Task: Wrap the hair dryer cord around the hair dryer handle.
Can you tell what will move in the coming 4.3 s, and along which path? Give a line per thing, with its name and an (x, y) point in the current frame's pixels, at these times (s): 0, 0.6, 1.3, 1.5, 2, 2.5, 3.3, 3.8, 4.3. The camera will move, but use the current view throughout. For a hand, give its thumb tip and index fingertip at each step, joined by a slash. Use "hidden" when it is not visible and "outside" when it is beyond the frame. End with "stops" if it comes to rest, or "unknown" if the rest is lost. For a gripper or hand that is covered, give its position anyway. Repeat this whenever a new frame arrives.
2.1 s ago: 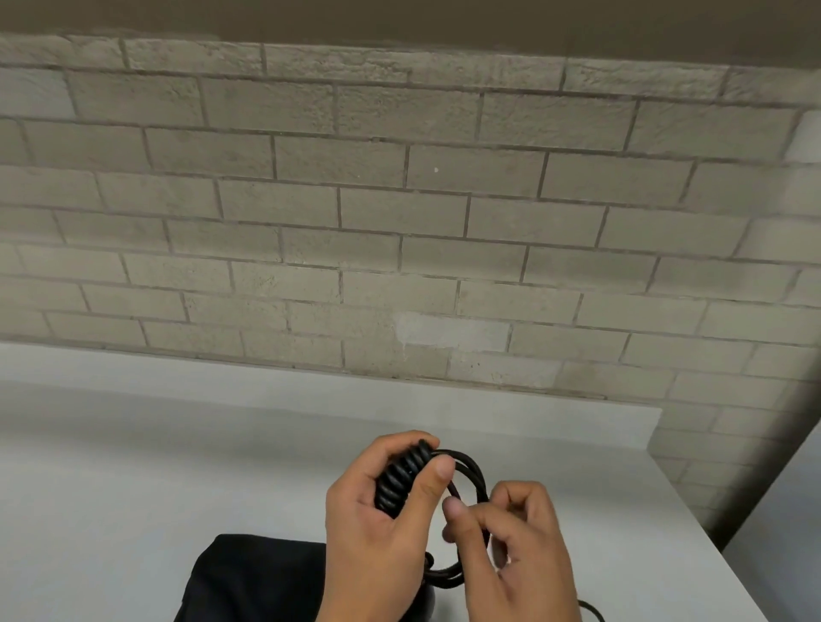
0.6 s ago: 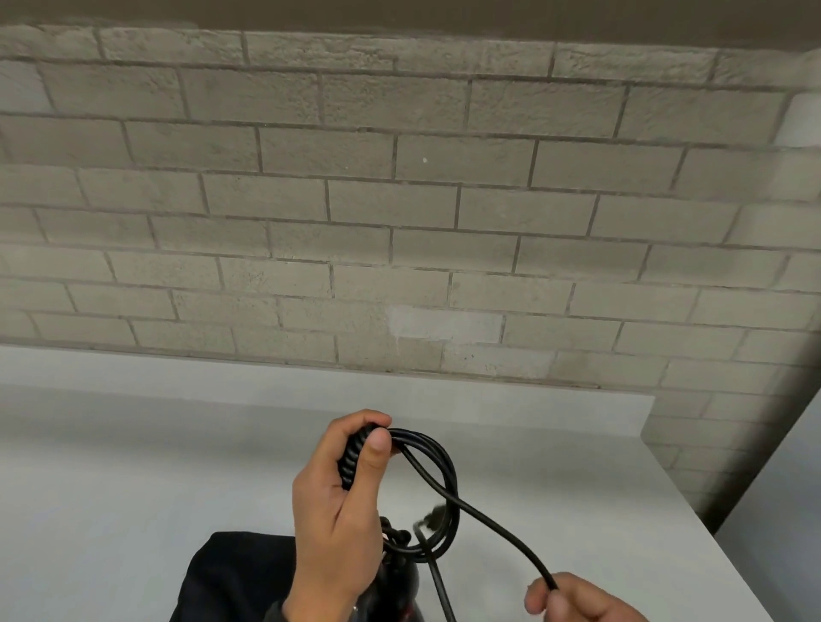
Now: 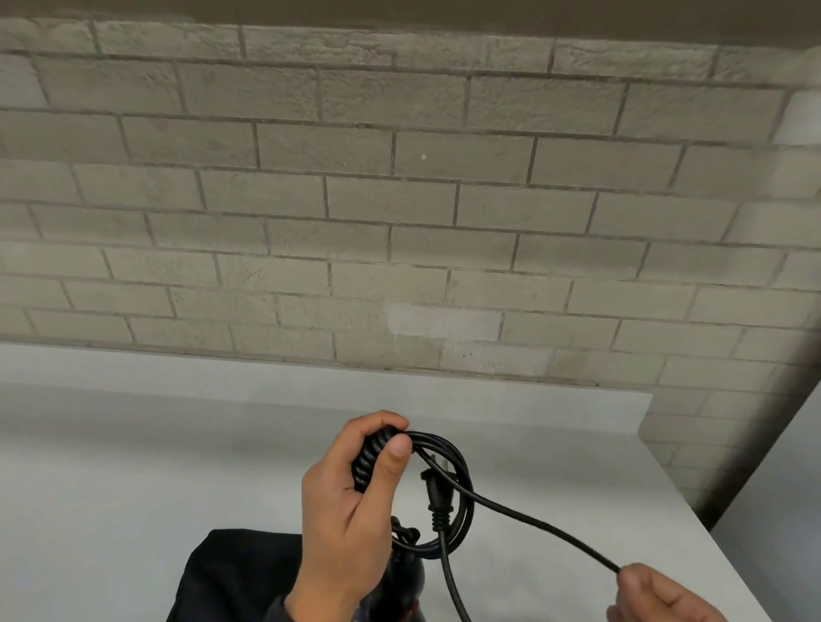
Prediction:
black hair dryer with coiled cord: (413, 500) (413, 498) (430, 507) (435, 512) (431, 540) (430, 550) (429, 530) (419, 506) (421, 511)
left hand: (403, 448)/(412, 427) (411, 455)/(413, 433) (438, 460)/(440, 441) (450, 459)/(443, 440) (457, 507)/(456, 457) (470, 513)/(448, 481) (447, 484)/(449, 472) (427, 475)/(413, 417) (458, 486)/(439, 453)
right hand: (661, 527)/(628, 553) (647, 520)/(650, 525) (492, 556)/(493, 550) (512, 515)/(505, 522) (476, 430)/(468, 445) (458, 443)/(445, 442) (452, 553)/(454, 540) (437, 520)/(460, 488) (432, 519)/(436, 532)

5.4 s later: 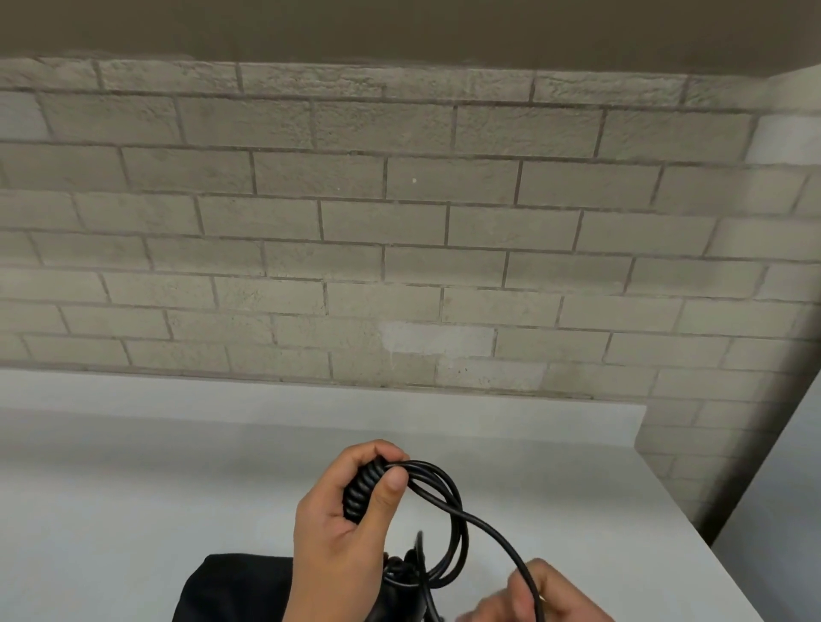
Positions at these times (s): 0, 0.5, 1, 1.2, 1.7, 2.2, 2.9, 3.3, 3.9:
black hair dryer with coiled cord: (405, 526) (397, 525) (397, 523) (403, 524) (424, 537) (431, 552) (427, 558) (424, 553) (419, 536)
left hand: (405, 484)/(406, 464) (399, 481)/(399, 463) (407, 474)/(398, 463) (418, 477)/(409, 469) (445, 497)/(437, 463) (480, 537)/(461, 470) (453, 537)/(436, 491) (431, 499)/(438, 493) (435, 504)/(429, 480)

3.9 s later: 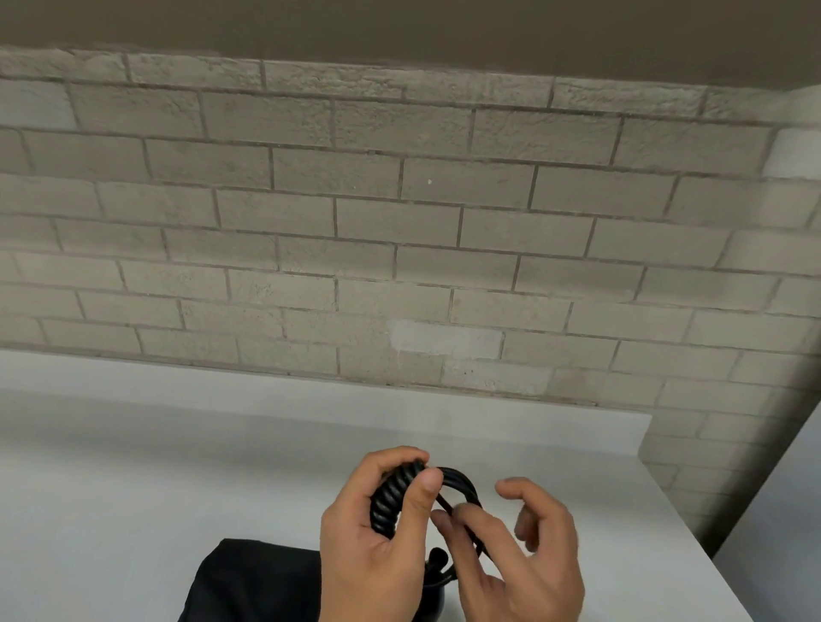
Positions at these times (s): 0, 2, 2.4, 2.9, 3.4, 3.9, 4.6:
black hair dryer with coiled cord: (427, 528) (429, 516) (417, 515) (435, 520) (435, 539) (433, 544) (428, 539)
left hand: (445, 497)/(439, 474) (436, 478)/(435, 458) (423, 478)/(423, 458) (446, 491)/(441, 464) (451, 490)/(452, 470) (465, 518)/(442, 453) (444, 505)/(441, 472)

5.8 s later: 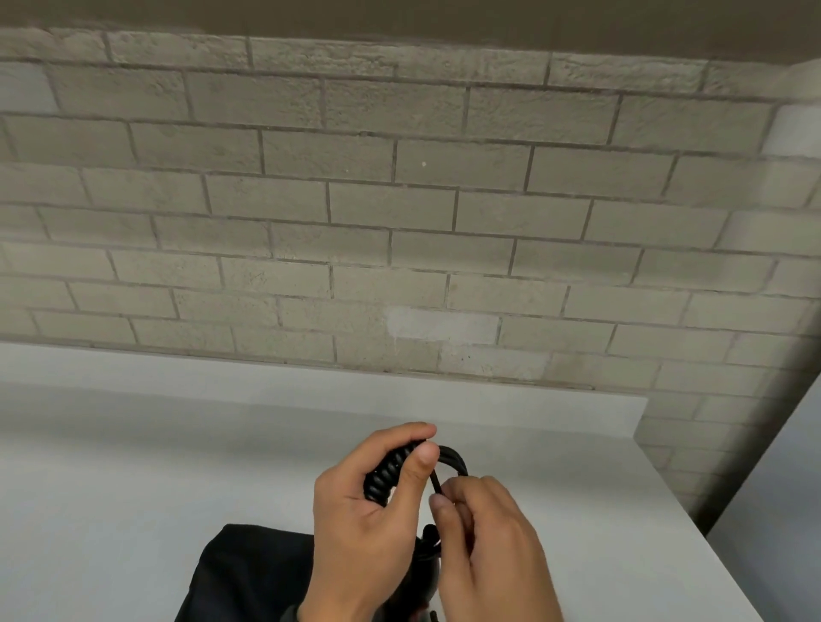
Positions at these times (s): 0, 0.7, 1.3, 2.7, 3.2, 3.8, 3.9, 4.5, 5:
black hair dryer with coiled cord: (418, 504) (428, 505) (415, 500) (407, 503) (423, 507) (430, 526) (430, 529) (423, 539) (426, 533)
left hand: (442, 456)/(444, 443) (451, 474)/(443, 444) (429, 463)/(424, 436) (425, 472)/(421, 437) (447, 467)/(439, 442) (465, 503)/(450, 455) (472, 516)/(453, 458) (463, 519)/(417, 427) (446, 495)/(441, 461)
right hand: (433, 499)/(426, 519) (455, 540)/(444, 515) (546, 561)/(468, 507) (565, 558)/(564, 534) (467, 565)/(458, 532) (493, 472)/(480, 464) (487, 465)/(472, 453) (456, 460)/(441, 449) (439, 532)/(432, 508)

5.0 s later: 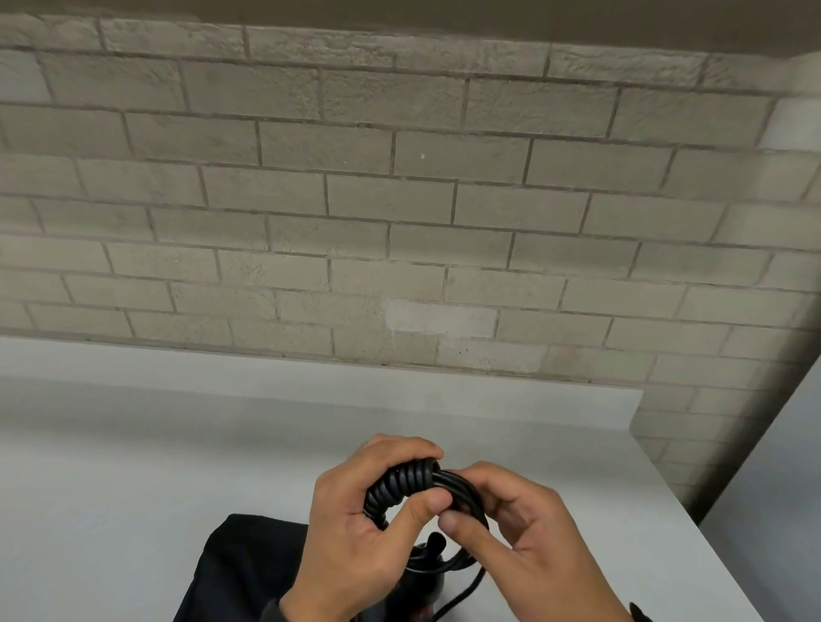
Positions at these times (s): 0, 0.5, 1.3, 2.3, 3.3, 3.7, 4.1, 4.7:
black hair dryer with coiled cord: (425, 521) (430, 513) (414, 506) (392, 486) (410, 501) (415, 503) (415, 511) (410, 530)
left hand: (445, 483)/(440, 450) (448, 481)/(444, 452) (434, 471)/(425, 441) (412, 443)/(393, 431) (435, 469)/(422, 441) (439, 468)/(431, 443) (443, 478)/(434, 445) (434, 491)/(436, 457)
right hand: (437, 520)/(431, 496) (430, 521)/(456, 446) (446, 481)/(464, 530) outside (461, 614)/(454, 560) (452, 599)/(453, 595) (466, 487)/(469, 492) (454, 426)/(450, 439)

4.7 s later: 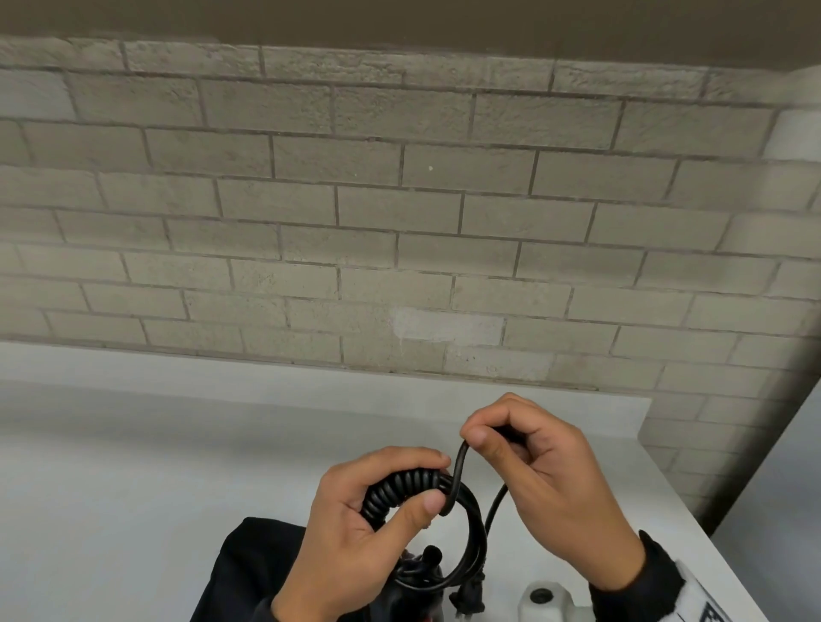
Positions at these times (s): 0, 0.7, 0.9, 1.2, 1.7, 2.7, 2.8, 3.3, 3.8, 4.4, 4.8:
black hair dryer with coiled cord: (423, 532) (415, 535) (413, 529) (408, 525) (425, 526) (415, 510) (422, 511) (425, 510) (433, 518) (432, 530) (427, 529)
left hand: (446, 494)/(447, 461) (450, 514)/(429, 478) (442, 498)/(422, 469) (429, 488)/(413, 461) (447, 493)/(430, 462) (440, 470)/(423, 455) (455, 467)/(430, 452) (446, 479)/(421, 475) (465, 486)/(456, 451) (478, 531)/(465, 480) (468, 515)/(456, 487)
right hand: (465, 431)/(461, 444) (455, 447)/(445, 463) (447, 486)/(442, 487) (442, 570)/(441, 570) (495, 449)/(489, 442) (478, 535)/(479, 491) (528, 517)/(518, 457) (606, 385)/(557, 367) (621, 351)/(583, 348) (558, 270)/(552, 286) (533, 366)/(561, 333)

